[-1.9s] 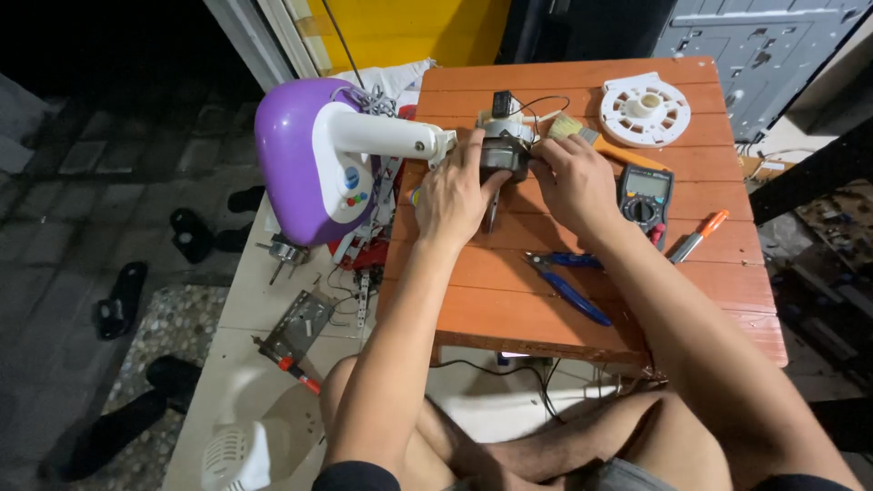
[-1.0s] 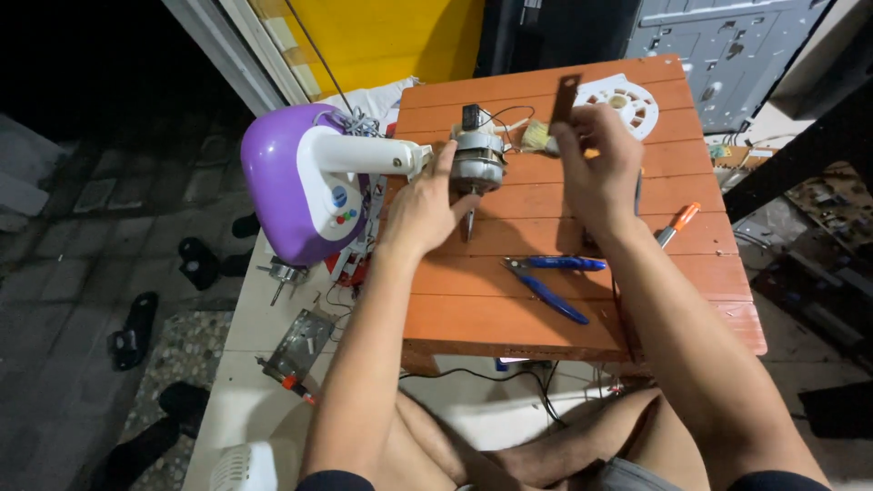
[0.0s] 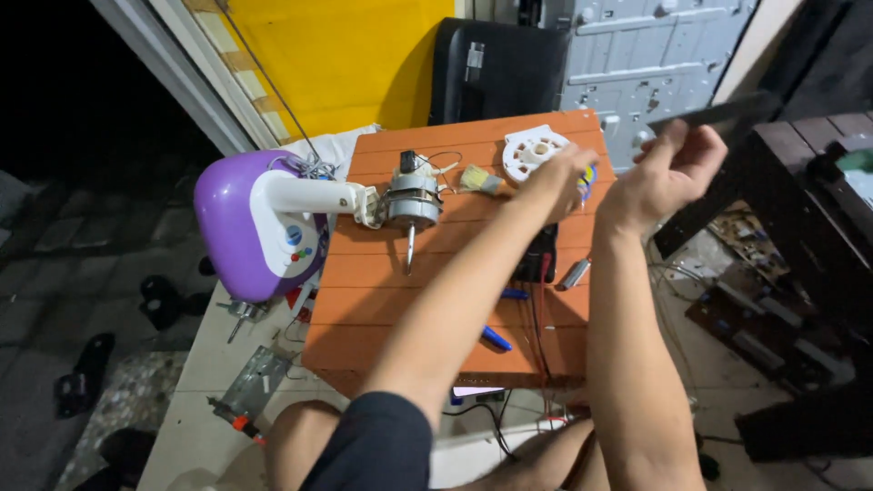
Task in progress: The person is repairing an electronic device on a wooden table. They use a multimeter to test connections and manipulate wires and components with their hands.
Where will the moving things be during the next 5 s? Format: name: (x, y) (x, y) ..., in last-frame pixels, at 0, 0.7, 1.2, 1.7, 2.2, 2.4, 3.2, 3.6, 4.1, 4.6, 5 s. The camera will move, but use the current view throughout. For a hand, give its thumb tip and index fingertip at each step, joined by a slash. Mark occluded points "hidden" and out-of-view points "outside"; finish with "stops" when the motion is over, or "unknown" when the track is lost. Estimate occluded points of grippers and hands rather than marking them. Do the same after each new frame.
flat metal cutter blade: (712, 115) (442, 184) (431, 196) (425, 206) (429, 208) (420, 211) (433, 190) (431, 201) (430, 197) (426, 194) (417, 200)
left hand: (574, 186)/(597, 168) (428, 215)/(391, 170) (424, 234)/(388, 176) (422, 235)/(389, 176) (421, 235)/(390, 177) (421, 236)/(390, 176) (421, 234)/(391, 175) (421, 236)/(391, 175) (422, 233)/(391, 176) (424, 234)/(391, 175) (431, 232)/(392, 174)
right hand: (681, 124)/(683, 132) (454, 194)/(452, 191) (437, 199)/(444, 199) (434, 208)/(446, 213) (438, 214)/(445, 219) (433, 215)/(438, 212) (443, 203)/(441, 192) (441, 212)/(442, 206) (440, 213)/(442, 208) (439, 209)/(436, 198) (433, 208)/(434, 205)

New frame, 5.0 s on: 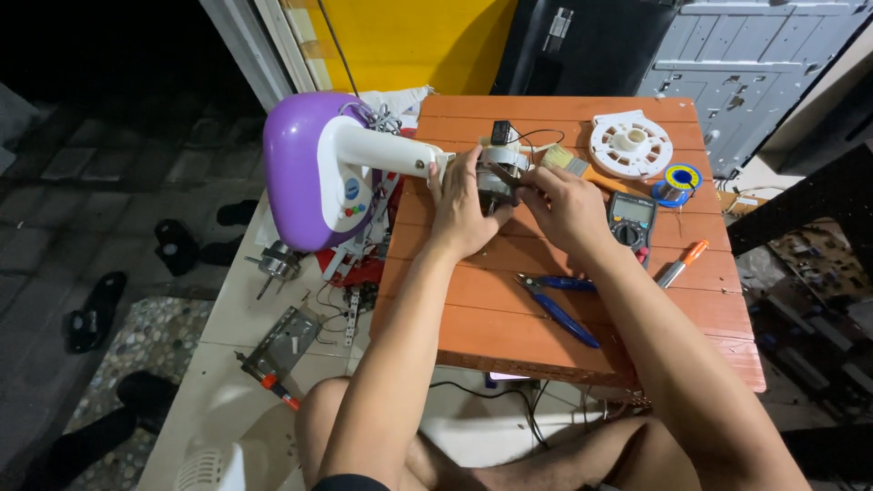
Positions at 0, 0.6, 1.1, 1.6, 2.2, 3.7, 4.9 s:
flat metal cutter blade: (506, 177) (517, 173) (551, 151) (543, 152) (527, 139) (529, 135) (543, 138)
left hand: (509, 212)/(478, 145) (502, 188)/(484, 141) (513, 151)/(494, 126) (515, 144)/(495, 114) (514, 148)/(494, 116) stops
right hand: (522, 188)/(525, 184) (523, 197)/(528, 182) (550, 174)/(556, 167) (543, 160)/(548, 156) (523, 154)/(532, 152) (523, 158)/(533, 148) (539, 155)/(546, 149)

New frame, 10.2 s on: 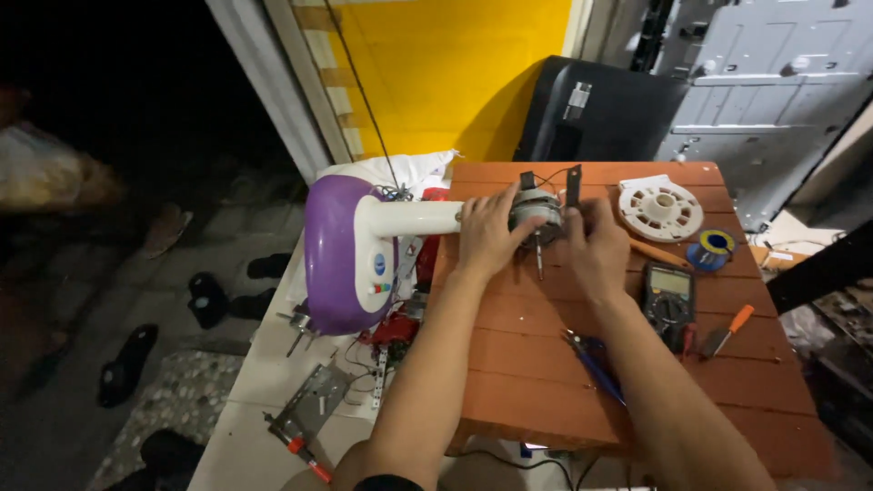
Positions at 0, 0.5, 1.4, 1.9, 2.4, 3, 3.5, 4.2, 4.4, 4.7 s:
flat metal cutter blade: (573, 192) (549, 202) (559, 200) (564, 205) (563, 212) (558, 213) (569, 219) (572, 220) (566, 213) (563, 213)
right hand: (575, 211)/(576, 211) (555, 218)/(556, 209) (563, 223)/(563, 208) (563, 226)/(574, 217) (556, 232)/(570, 219) (550, 231)/(564, 224) (555, 233)/(571, 228) (558, 233)/(575, 229) (552, 229)/(567, 224) (551, 229)/(567, 223)

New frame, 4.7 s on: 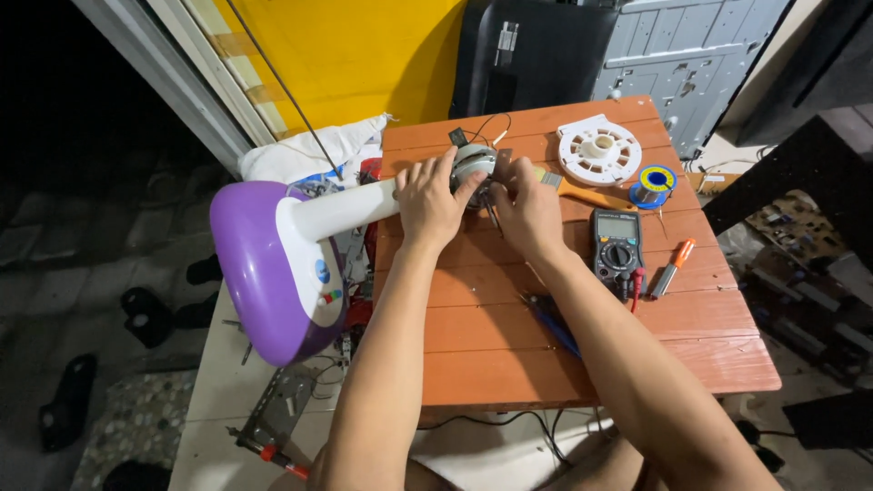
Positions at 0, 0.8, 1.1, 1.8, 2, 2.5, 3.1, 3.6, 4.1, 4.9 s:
flat metal cutter blade: (502, 169) (513, 168) (512, 174) (499, 160) (504, 157) (498, 160) (491, 165) (488, 168) (486, 174) (478, 174)
left hand: (485, 172)/(454, 148) (487, 175)/(455, 149) (488, 174)/(455, 149) (488, 178)/(457, 148) (488, 180)/(457, 150) (489, 187)/(457, 150) (484, 184)/(457, 150) (481, 194)/(457, 149) (473, 201)/(456, 153) (474, 200)/(458, 157)
right hand: (492, 188)/(508, 179) (499, 185)/(514, 177) (500, 189)/(517, 182) (507, 176)/(507, 171) (507, 174)/(506, 164) (508, 178)/(509, 170) (500, 182)/(505, 174) (496, 185)/(499, 173) (491, 187)/(494, 175) (493, 188)/(490, 179)

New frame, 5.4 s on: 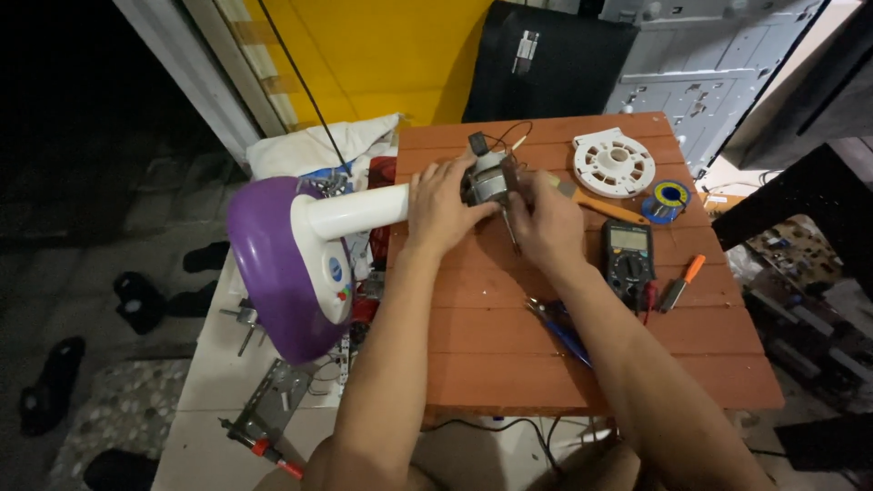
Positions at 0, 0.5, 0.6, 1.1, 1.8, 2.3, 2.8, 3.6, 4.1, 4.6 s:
flat metal cutter blade: (511, 180) (522, 172) (497, 179) (524, 167) (526, 168) (494, 176) (517, 168) (501, 175) (519, 172) (496, 177)
right hand: (511, 195)/(524, 188) (520, 185)/(530, 182) (502, 191)/(515, 193) (526, 188)/(534, 181) (530, 186)/(536, 181) (505, 195)/(511, 192) (521, 187)/(528, 181) (504, 191)/(515, 189) (522, 190)/(531, 184) (508, 189)/(512, 184)

